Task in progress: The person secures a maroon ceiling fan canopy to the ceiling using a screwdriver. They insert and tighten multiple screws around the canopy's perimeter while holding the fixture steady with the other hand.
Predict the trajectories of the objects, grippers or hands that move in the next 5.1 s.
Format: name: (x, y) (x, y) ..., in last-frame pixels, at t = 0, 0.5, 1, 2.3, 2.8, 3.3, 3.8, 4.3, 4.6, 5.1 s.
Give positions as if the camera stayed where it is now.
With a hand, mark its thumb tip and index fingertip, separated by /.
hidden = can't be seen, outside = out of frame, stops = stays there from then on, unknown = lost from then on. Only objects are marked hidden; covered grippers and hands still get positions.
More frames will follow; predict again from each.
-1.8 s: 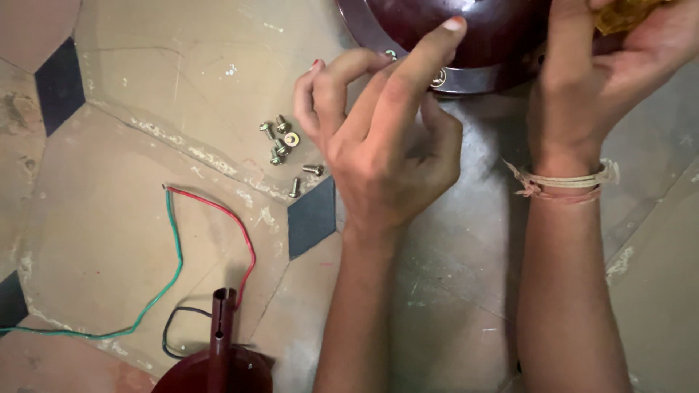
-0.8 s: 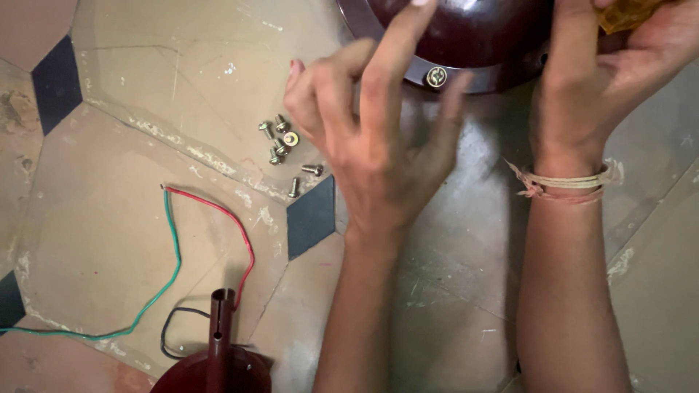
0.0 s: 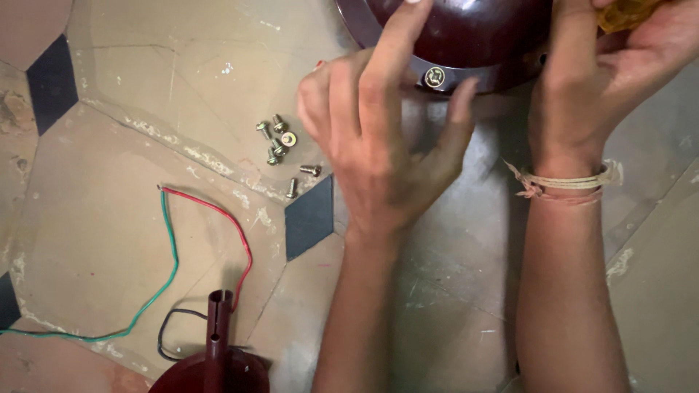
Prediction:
maroon ceiling fan housing: (472, 36) (471, 39) (471, 38) (474, 39) (472, 39) (473, 36) (469, 27) (462, 25) (461, 26) (456, 24)
yellow-handled screwdriver: (625, 13) (623, 17) (623, 15) (623, 16) (672, 21) (670, 17) (641, 6) (635, 35) (643, 29) (616, 22)
metal screw with washer: (435, 76) (435, 79) (433, 79) (435, 82) (436, 82) (436, 82) (486, 84) (526, 63) (525, 64) (520, 65)
left hand: (439, 78)/(405, 17) (444, 78)/(411, 7) (444, 76)/(419, 14) (445, 86)/(440, 25) (426, 97)/(412, 32) (431, 102)/(446, 49) (460, 102)/(451, 82) (491, 86)/(492, 71) (491, 90)/(493, 72) (486, 87)/(490, 73)
right hand: outside/(594, 12) outside/(591, 15) outside/(591, 20) outside/(590, 15) outside/(612, 34) outside/(609, 27) (635, 13)/(620, 42) (629, 9)/(614, 37) (628, 10)/(613, 38) (628, 18)/(614, 43)

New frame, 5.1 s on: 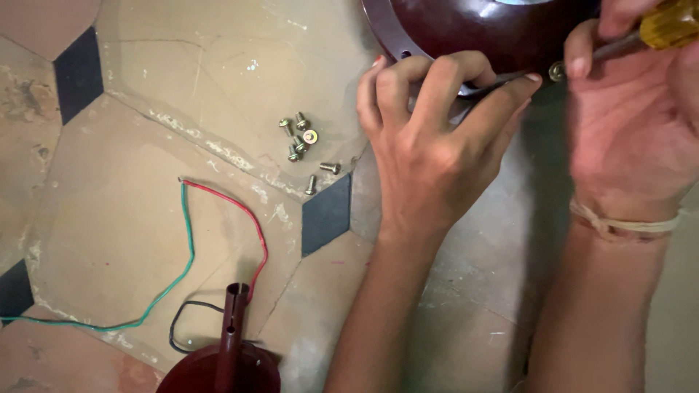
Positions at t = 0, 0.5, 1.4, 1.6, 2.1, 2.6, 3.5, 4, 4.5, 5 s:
maroon ceiling fan housing: (494, 28) (491, 35) (495, 37) (488, 38) (491, 38) (489, 35) (489, 40) (497, 38) (499, 37) (506, 46)
yellow-handled screwdriver: (650, 33) (626, 39) (640, 56) (582, 68) (569, 73) (624, 62) (632, 62) (648, 55) (640, 51) (632, 102)
metal screw with washer: (557, 72) (558, 76) (557, 77) (553, 76) (556, 77) (553, 76) (541, 82) (536, 87) (547, 80) (399, 9)
left hand: (519, 93)/(526, 79) (519, 100)/(510, 77) (519, 104)/(507, 87) (515, 101)/(509, 83) (517, 106)/(507, 86) (517, 101)/(509, 76) (512, 100)/(500, 80) (510, 104)/(493, 76) (519, 99)/(502, 71) (414, 113)/(434, 51)
right hand: (663, 29)/(646, 53) (666, 28)/(646, 52) (667, 33)/(646, 55) (675, 34)/(650, 56) (671, 31)/(646, 53) (665, 38)/(642, 59) (666, 45)/(640, 63) (662, 49)/(635, 67) (656, 51)/(630, 68) (689, 58)/(660, 74)

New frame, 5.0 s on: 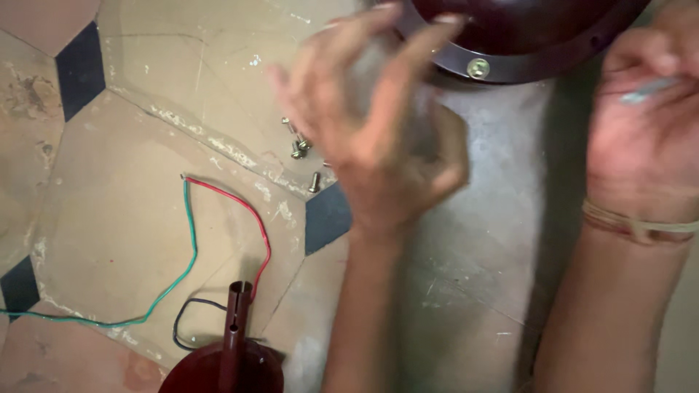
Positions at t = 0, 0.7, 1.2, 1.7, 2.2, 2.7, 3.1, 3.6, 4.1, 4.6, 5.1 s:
yellow-handled screwdriver: (653, 90) outside outside outside outside outside outside outside outside stops
metal screw with washer: (287, 123) hidden hidden hidden (311, 78) (354, 64) (476, 59) hidden hidden hidden (498, 62)
left hand: (416, 102)/(437, 34) (330, 108)/(300, 55) (343, 118)/(303, 55) (320, 107)/(289, 45) (325, 104)/(307, 58) (349, 78)/(351, 46) (479, 63)/(468, 28) (480, 63)/(491, 37) (499, 56)/(497, 51) (505, 63)/(497, 50) (479, 82)/(476, 44)
right hand: outside/(686, 59) outside/(689, 27) outside/(676, 14) outside/(677, 20) outside/(671, 23) outside/(676, 23) outside/(674, 18) outside/(667, 23) outside/(670, 20) outside/(667, 19) outside/(669, 25)

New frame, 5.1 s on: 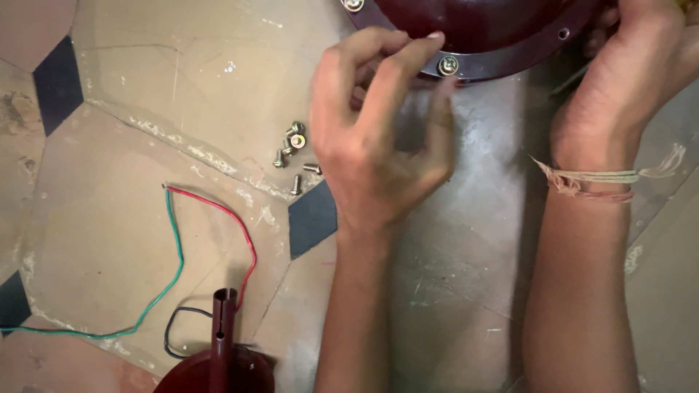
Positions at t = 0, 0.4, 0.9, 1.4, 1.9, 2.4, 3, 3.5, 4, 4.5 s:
yellow-handled screwdriver: (688, 8) (672, 5) (574, 78) (618, 52) (660, 28) (650, 20) (650, 24) (652, 22) (628, 25) (620, 29)
metal screw with washer: (448, 66) (461, 71) (449, 58) (451, 64) (447, 62) (449, 65) (477, 81) (477, 77) hidden hidden
left hand: (439, 85)/(430, 48) (460, 77)/(446, 74) (454, 61)/(431, 61) (450, 69)/(431, 58) (448, 69)/(431, 64) (450, 69)/(435, 59) (463, 89)/(470, 74) (465, 89)/(460, 76) (472, 83)/(492, 55) (486, 88)/(504, 64)
right hand: outside/(623, 19) outside/(611, 15) outside/(604, 17) outside/(612, 40) outside/(651, 7) (693, 11)/outside outside outside outside/(633, 5) outside/(625, 12)

